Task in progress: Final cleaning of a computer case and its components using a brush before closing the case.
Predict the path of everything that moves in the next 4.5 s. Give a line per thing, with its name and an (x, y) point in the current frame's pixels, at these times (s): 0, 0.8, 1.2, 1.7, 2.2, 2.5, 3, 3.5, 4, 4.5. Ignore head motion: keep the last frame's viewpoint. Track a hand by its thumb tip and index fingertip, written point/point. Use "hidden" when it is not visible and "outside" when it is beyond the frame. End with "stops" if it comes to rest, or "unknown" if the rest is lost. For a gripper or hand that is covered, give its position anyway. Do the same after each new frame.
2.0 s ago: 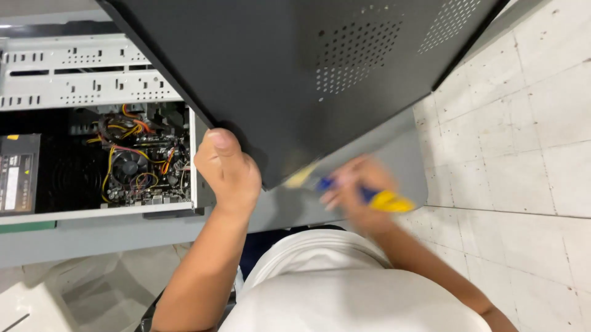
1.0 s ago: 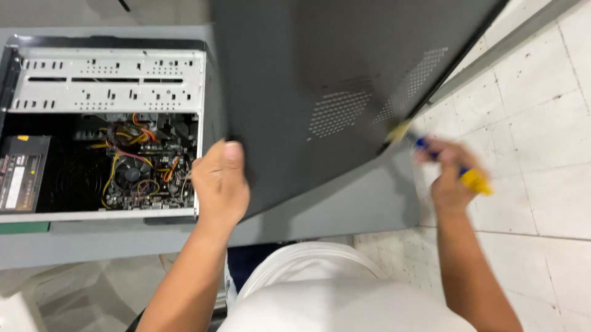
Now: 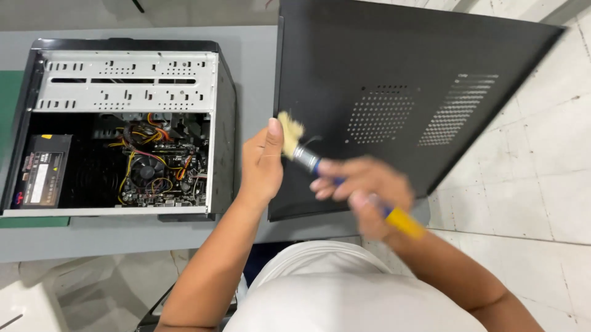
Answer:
black vented side panel: (388, 97) (374, 82) (365, 90) (318, 99) (124, 88) (118, 52) outside (33, 111) (56, 164) (81, 151)
blue and yellow paintbrush: (349, 180) (330, 222) (511, 127) (481, 102) (329, 139) (284, 127) (167, 102) (210, 36) (187, 189) (191, 187)
left hand: (274, 125)/(266, 155) (235, 105)/(275, 110) (243, 124)/(265, 136) (213, 147)/(230, 174) outside/(12, 136) outside/(33, 106) outside outside outside outside
right hand: (363, 189)/(343, 191) (328, 223)/(328, 234) (514, 130)/(489, 128) (491, 103)/(469, 103) (334, 103)/(342, 126) (277, 70)/(297, 36) (148, 37)/(152, 65) (184, 38)/(196, 45) (152, 160)/(177, 143) (169, 180)/(197, 158)

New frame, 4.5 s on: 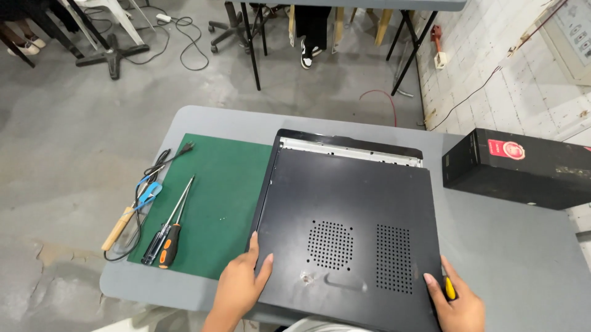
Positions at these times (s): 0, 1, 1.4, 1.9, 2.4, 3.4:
black vented side panel: (349, 235) (345, 237) (346, 239) (342, 225) (350, 223) (351, 218)
blue and yellow paintbrush: (450, 290) (443, 289) (450, 292) (437, 285) (446, 270) (446, 270)
left hand: (269, 261)/(254, 235) (257, 308)/(259, 261) (261, 310)/(259, 266) (275, 301)/(272, 255) (280, 299)/(271, 259) (280, 293)/(272, 259)
right hand: (429, 279)/(444, 260) (424, 278)/(437, 261) (429, 280)/(439, 264) (417, 274)/(430, 255) (432, 265)/(438, 247) (431, 262)/(437, 246)

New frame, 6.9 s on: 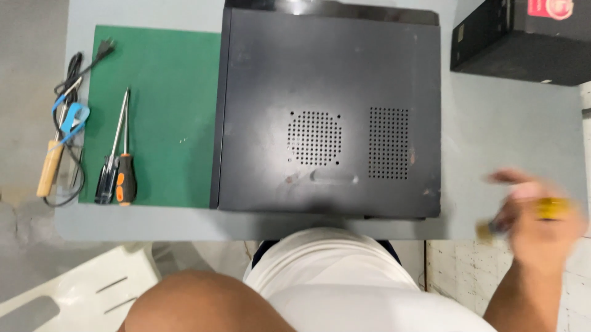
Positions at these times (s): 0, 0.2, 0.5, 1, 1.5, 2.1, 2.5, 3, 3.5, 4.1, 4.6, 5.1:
blue and yellow paintbrush: (519, 219) (491, 135) (399, 214) (314, 155) (197, 59) (333, 198) (317, 280) (361, 291) (399, 301) (307, 270) (349, 280) (421, 286)
right hand: (514, 196)/(501, 175) (502, 150)/(469, 144) (399, 185)/(388, 201) (317, 143)/(316, 151) (194, 36)/(194, 57) (340, 201)/(328, 206) (319, 308)/(320, 283) (356, 301)/(346, 280) (413, 321)/(387, 305) (320, 298)/(320, 260) (352, 297)/(346, 268) (436, 275)/(448, 261)

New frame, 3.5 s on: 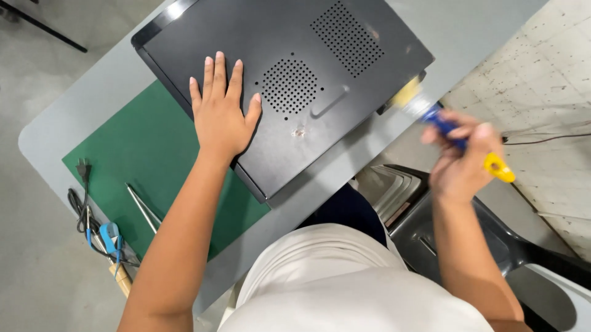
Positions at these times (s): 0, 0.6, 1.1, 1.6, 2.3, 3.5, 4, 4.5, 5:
black vented side panel: (286, 72) (286, 72) (286, 72) (286, 72) (281, 65) outside outside outside outside
blue and yellow paintbrush: (452, 132) (368, 182) (406, 162) (464, 118) (421, 104) outside outside outside outside
desktop computer case: (284, 72) (284, 72) (284, 72) (284, 72) (279, 64) (325, 24) outside outside outside
left hand: (258, 96)/(240, 65) (300, 191)/(294, 131) (282, 166)/(292, 136) (218, 129)/(174, 116) (191, 97)/(155, 82) (183, 79)/(154, 68) outside outside outside
right hand: (475, 133)/(447, 144) (395, 190)/(371, 168) (418, 171)/(396, 157) (468, 99)/(468, 81) (407, 85)/(408, 86) outside outside outside outside/(174, 3)

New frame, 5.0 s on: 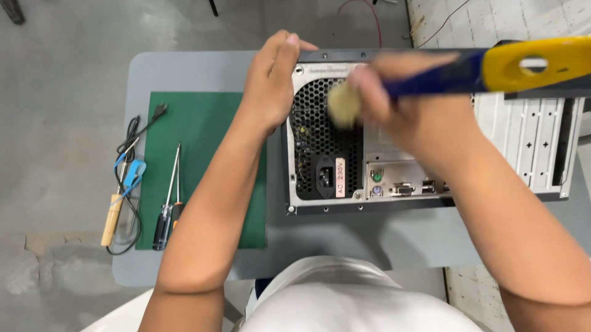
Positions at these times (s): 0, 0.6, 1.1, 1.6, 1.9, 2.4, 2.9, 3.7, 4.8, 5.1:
black vented side panel: (443, 54) (445, 50) (456, 49) (444, 51) (451, 52) (449, 45) (449, 53) (450, 44) (437, 48) (435, 46)
blue and yellow paintbrush: (452, 78) (371, 175) (395, 126) (338, 204) (463, 75) (502, 184) (511, 231) (532, 280) outside outside
right hand: (348, 82)/(357, 112) (310, 195)/(309, 181) (320, 128)/(316, 113) (299, 186)/(300, 184) (359, 83)/(367, 79) (398, 187)/(384, 172) (423, 200)/(401, 193) (450, 227)/(430, 211) (503, 178)/(503, 180) (483, 169)/(486, 170)

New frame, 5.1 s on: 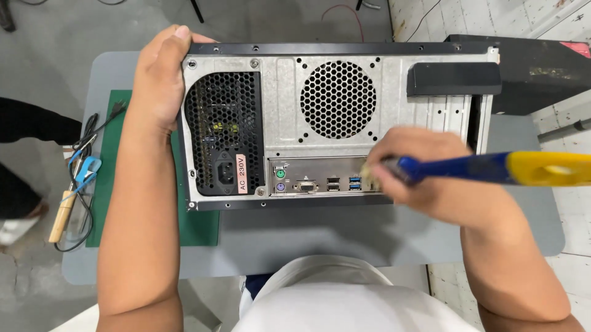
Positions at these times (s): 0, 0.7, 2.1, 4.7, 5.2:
blue and yellow paintbrush: (476, 168) (487, 184) (556, 169) (541, 58) (557, 33)
right hand: (373, 172)/(376, 173) (408, 187)/(409, 185) (473, 165)/(494, 172) (541, 102)/(538, 66) (542, 44)/(524, 37)

